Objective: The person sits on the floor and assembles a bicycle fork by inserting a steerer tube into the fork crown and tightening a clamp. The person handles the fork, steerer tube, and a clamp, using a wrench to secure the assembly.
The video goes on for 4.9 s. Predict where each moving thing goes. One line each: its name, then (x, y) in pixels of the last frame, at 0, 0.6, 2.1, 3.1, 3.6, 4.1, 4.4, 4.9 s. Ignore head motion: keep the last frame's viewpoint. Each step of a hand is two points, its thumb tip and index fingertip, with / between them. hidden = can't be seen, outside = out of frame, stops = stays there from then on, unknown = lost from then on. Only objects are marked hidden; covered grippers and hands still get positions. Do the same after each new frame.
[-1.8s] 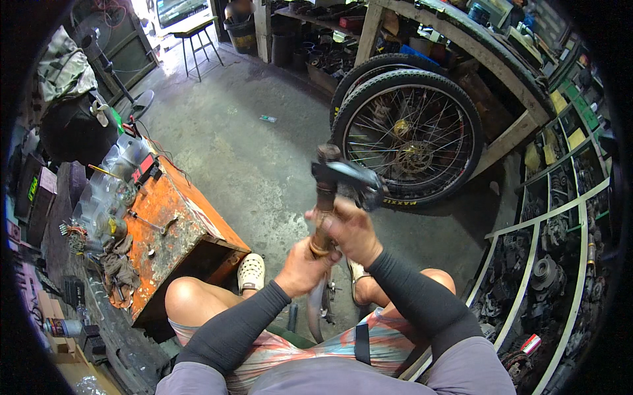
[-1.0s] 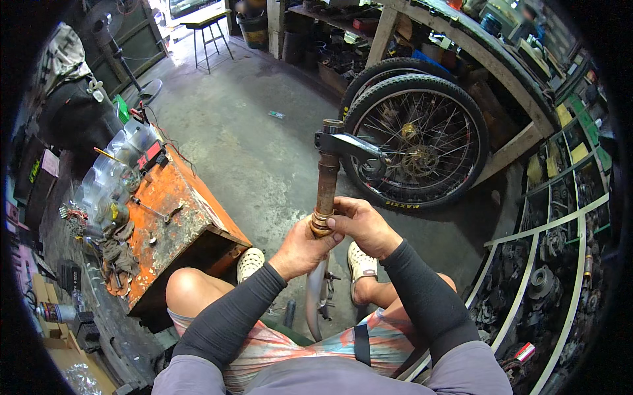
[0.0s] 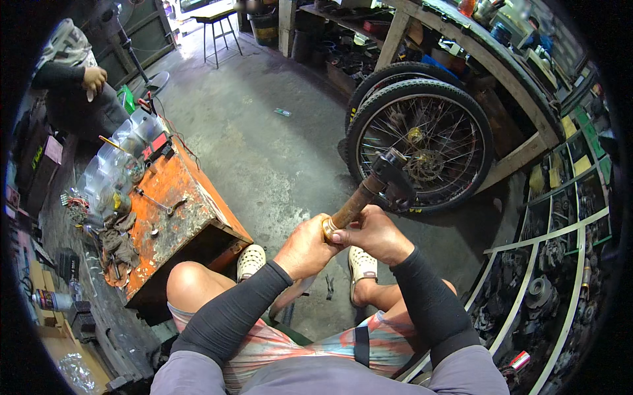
silver bicycle fork with rusty steerer tube and black stem: (324, 230) (321, 226) (292, 215) (293, 210) (296, 200) (289, 211) (291, 218) (293, 224)
left hand: (341, 243)/(335, 229) (339, 235)/(331, 218) (284, 206)/(268, 174) (287, 210)/(270, 171) (283, 198)/(267, 164) (295, 207)/(277, 175) (292, 211)/(281, 178) (281, 233)/(281, 201)
right hand: (331, 237)/(331, 227) (339, 212)/(334, 195) (303, 238)/(302, 207) (299, 241)/(306, 199) (304, 250)/(314, 220) (304, 236)/(314, 199) (306, 247)/(308, 225) (323, 240)/(320, 219)

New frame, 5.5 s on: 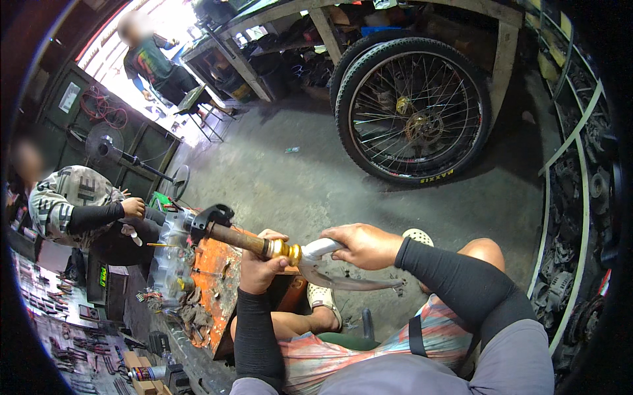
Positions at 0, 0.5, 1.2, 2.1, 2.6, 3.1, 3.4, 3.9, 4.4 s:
silver bicycle fork with rusty steerer tube and black stem: (301, 255) (296, 245) (301, 243) (282, 242) (268, 239) stops
left hand: (288, 258)/(283, 239) (277, 240)/(277, 228) (284, 237)/(284, 225) (267, 229)/(269, 221) (249, 226)/(253, 227) stops
right hand: (333, 258)/(321, 237) (333, 260)/(323, 235) (330, 250)/(323, 231) (332, 225)/(333, 232) (332, 246)/(333, 235) (334, 246)/(335, 235) stops

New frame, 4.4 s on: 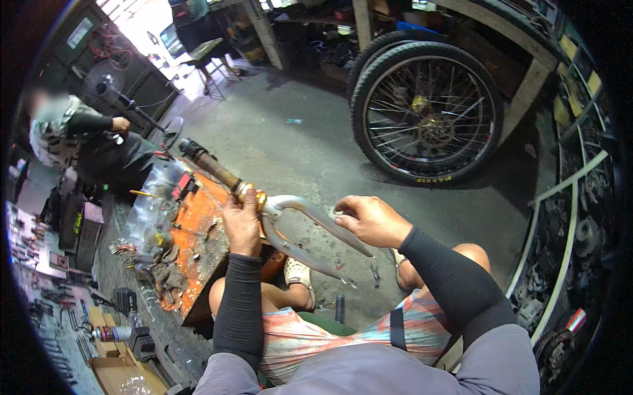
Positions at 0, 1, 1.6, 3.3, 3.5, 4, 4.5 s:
silver bicycle fork with rusty steerer tube and black stem: (270, 205) (208, 205) (208, 213) (248, 223) (257, 222) (275, 208) (288, 203)
left hand: (251, 188)/(253, 188) (173, 196)/(191, 186) (180, 195)/(196, 190) (224, 200)/(224, 203) (239, 198)/(236, 201) (290, 189)/(287, 199) (297, 195)/(292, 198)
right hand: (338, 220)/(339, 210) (344, 214)/(342, 210) (330, 237)/(335, 231) (354, 265)/(353, 244) (359, 265)/(356, 243) (360, 260)/(355, 238) (351, 249)/(352, 231)

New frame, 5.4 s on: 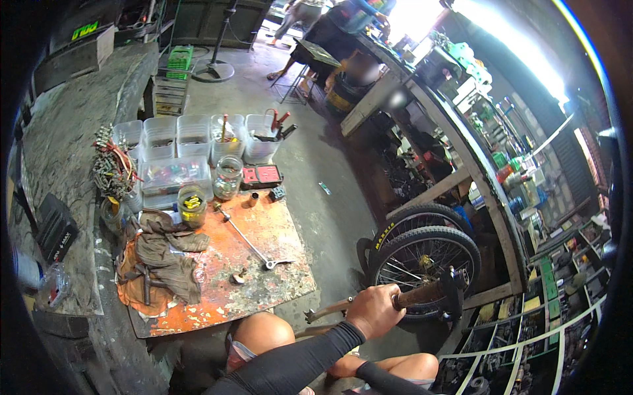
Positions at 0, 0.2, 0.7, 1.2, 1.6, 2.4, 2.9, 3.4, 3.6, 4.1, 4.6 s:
silver bicycle fork with rusty steerer tube and black stem: (394, 301) (396, 305) (397, 310) (403, 307) (406, 311) (409, 311) (406, 308) (402, 310) (403, 310) (404, 313) (395, 309)
left hand: (404, 306)/(396, 299) (406, 308)/(398, 302) (404, 313)/(397, 307) (410, 312)/(402, 307) (413, 316)/(405, 309) (413, 316)/(406, 309) (411, 313)/(406, 306) (410, 315)/(403, 308) (410, 313)/(402, 306) (408, 313)/(399, 308) (405, 315)/(398, 308)
right hand: (324, 373)/(326, 367) (361, 347)/(360, 341) (347, 353)/(350, 350) (347, 354)/(345, 346) (342, 372)/(335, 354) (347, 369)/(336, 350) (341, 355)/(335, 349) (341, 366)/(330, 352) (342, 369)/(333, 355) (341, 356)/(338, 353) (339, 358)/(334, 354)

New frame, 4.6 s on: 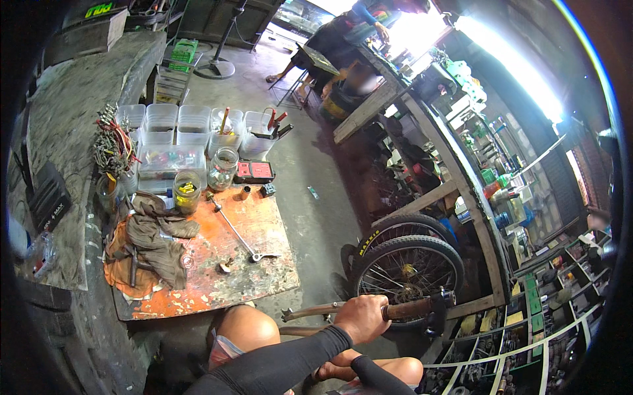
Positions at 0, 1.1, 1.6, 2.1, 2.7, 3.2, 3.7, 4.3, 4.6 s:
silver bicycle fork with rusty steerer tube and black stem: (382, 313) (388, 316) (389, 316) (390, 317) (385, 311) (362, 297) (339, 288) (355, 284) (354, 285)
left hand: (391, 320)/(385, 312) (395, 319)/(388, 314) (395, 319)/(388, 314) (395, 321)/(389, 313) (396, 317)/(386, 310) (384, 300)/(363, 298) (354, 243)/(351, 261) (349, 230)/(363, 229) (357, 248)/(356, 245)
right hand: (323, 362)/(318, 358) (322, 359)/(320, 351) (323, 366)/(315, 355) (326, 372)/(313, 357) (342, 346)/(340, 334) (343, 340)/(345, 323) (337, 339)/(343, 314) (360, 331)/(361, 321) (363, 330)/(364, 323)

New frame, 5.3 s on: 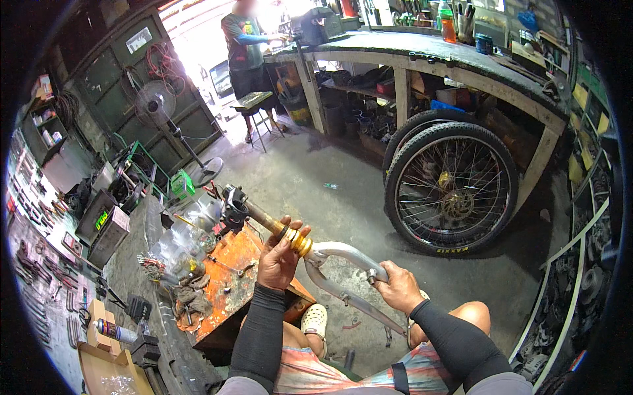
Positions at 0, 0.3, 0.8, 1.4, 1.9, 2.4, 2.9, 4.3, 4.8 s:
silver bicycle fork with rusty steerer tube and black stem: (312, 250) (306, 255) (311, 258) (307, 255) (346, 271) (386, 280) (458, 216) (474, 217) (386, 267)
left hand: (286, 238)/(288, 218) (269, 237)/(294, 225) (285, 243)/(300, 231) (297, 247)/(295, 228) (345, 270)/(341, 256) (370, 289)/(366, 259) (366, 307)/(369, 283) (359, 300)/(360, 277) (349, 293)/(339, 245)
right hand: (374, 280)/(378, 270) (366, 285)/(371, 276) (375, 283)/(381, 274) (372, 280)/(378, 270) (360, 284)/(368, 242) (371, 272)/(371, 261) (460, 197)/(462, 201) (484, 199)/(492, 186) (383, 272)/(375, 256)

